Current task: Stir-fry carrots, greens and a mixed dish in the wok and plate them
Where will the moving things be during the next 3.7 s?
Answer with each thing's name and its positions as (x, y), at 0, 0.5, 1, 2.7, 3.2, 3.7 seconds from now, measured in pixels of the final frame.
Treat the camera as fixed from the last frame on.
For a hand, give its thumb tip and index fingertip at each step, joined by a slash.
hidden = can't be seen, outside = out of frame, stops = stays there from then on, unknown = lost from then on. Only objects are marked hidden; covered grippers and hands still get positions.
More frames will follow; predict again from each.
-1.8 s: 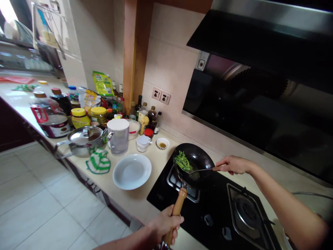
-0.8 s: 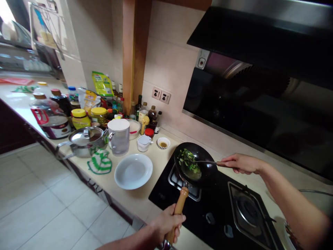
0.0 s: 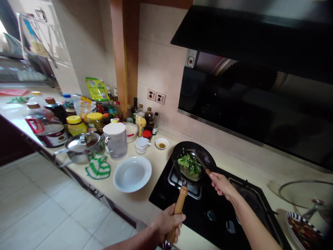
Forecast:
metal spatula with wooden handle: (202, 165) (199, 167) (199, 168) (200, 183) stops
left hand: (187, 214)/(180, 213) (186, 209)/(179, 213) (186, 209)/(179, 213) (184, 187)/(186, 187) (189, 185)/(190, 184) (197, 182)/(197, 180)

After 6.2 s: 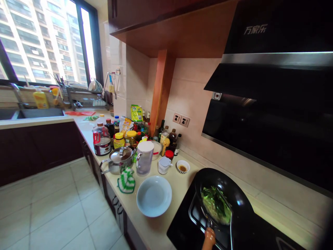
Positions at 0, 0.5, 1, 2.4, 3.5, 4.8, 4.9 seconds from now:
metal spatula with wooden handle: (231, 229) (245, 226) (261, 223) (230, 214) (257, 222) (260, 208) (262, 218)
white plate: (154, 196) (154, 196) (154, 196) (158, 196) (215, 194) (192, 182) (185, 183)
stir-fried leafy greens: (216, 203) (216, 203) (216, 203) (213, 188) (220, 188) (191, 185) (184, 185)

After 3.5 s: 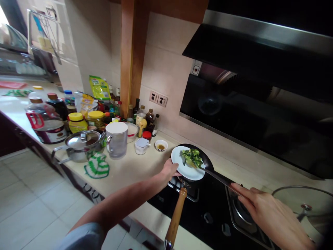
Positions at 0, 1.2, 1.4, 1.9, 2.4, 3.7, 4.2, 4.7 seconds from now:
metal spatula with wooden handle: (216, 176) (219, 167) (219, 173) (218, 175) (203, 174) hidden (196, 167) (172, 164)
white plate: (188, 163) (169, 157) (162, 159) (155, 162) (158, 159) (178, 161) (167, 162) (142, 171)
stir-fried leafy greens: (192, 158) (168, 159) (162, 161) (155, 164) (157, 160) (177, 162) (166, 160) (141, 171)
left hand: (180, 165)/(177, 160) (161, 164)/(159, 158) (153, 168)/(153, 160) (144, 172)/(144, 166) (145, 170)/(145, 164) (170, 164)/(167, 158) (159, 167)/(156, 160) (137, 179)/(135, 172)
right hand: (242, 194)/(232, 184) (247, 180)/(233, 173) (239, 177)/(228, 176) (236, 172)/(230, 173) (225, 179)/(216, 179) unknown

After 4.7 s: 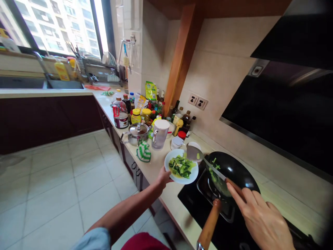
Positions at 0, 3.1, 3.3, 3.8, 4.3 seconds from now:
black wok with wooden handle: (232, 179) (202, 183) (200, 182) (196, 176) (194, 175)
metal spatula with wooden handle: (213, 169) (216, 174) (210, 170) (205, 170) (195, 169)
white plate: (181, 167) (172, 168) stops
stir-fried leafy greens: (181, 167) (172, 168) stops
left hand: (173, 173)/(172, 166) outside outside outside outside
right hand: (249, 200)/(231, 182) (225, 140)/(226, 151) (221, 151)/(221, 158) (216, 141)/(213, 149) (212, 157)/(203, 160)

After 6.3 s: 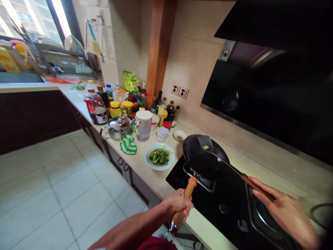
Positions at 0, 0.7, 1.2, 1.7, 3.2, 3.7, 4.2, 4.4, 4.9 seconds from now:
metal spatula with wooden handle: (229, 165) (215, 164) (193, 167) (169, 170) (173, 173) (168, 167) (193, 161) (213, 163) (210, 167)
white plate: (160, 157) (160, 157) (160, 157) (160, 157) (161, 158) (161, 159) (159, 159) (158, 158) (150, 165)
stir-fried leafy greens: (160, 157) (160, 157) (160, 157) (160, 157) (161, 157) (160, 158) (158, 158) (158, 157) (153, 163)
left hand: (195, 206)/(190, 197) (210, 194)/(203, 196) (175, 175)/(183, 184) (162, 188)/(165, 193) (152, 159)/(152, 157) (151, 160)/(151, 157) (148, 160)/(149, 157) (145, 157)/(146, 155) (139, 162)/(139, 160)
right hand: (252, 184)/(247, 175) (238, 190)/(237, 180) unknown

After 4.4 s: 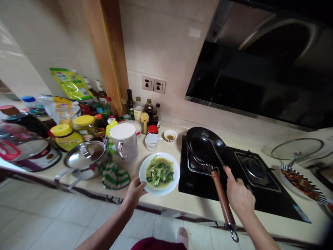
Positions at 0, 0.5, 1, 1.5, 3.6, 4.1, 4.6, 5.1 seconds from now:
metal spatula with wooden handle: (217, 154) (214, 158) (216, 162) stops
white plate: (160, 174) (158, 189) outside outside hidden hidden hidden hidden
stir-fried leafy greens: (160, 173) (160, 185) outside outside hidden hidden hidden hidden
black-and-white striped plate of mixed stir-fry: (302, 184) (302, 184) (302, 184) (302, 184) outside outside outside outside
left hand: (148, 185)/(147, 181) (146, 199)/(143, 193) unknown
right hand: (231, 181)/(227, 168) (224, 179)/(222, 169) outside/(289, 242) outside unknown

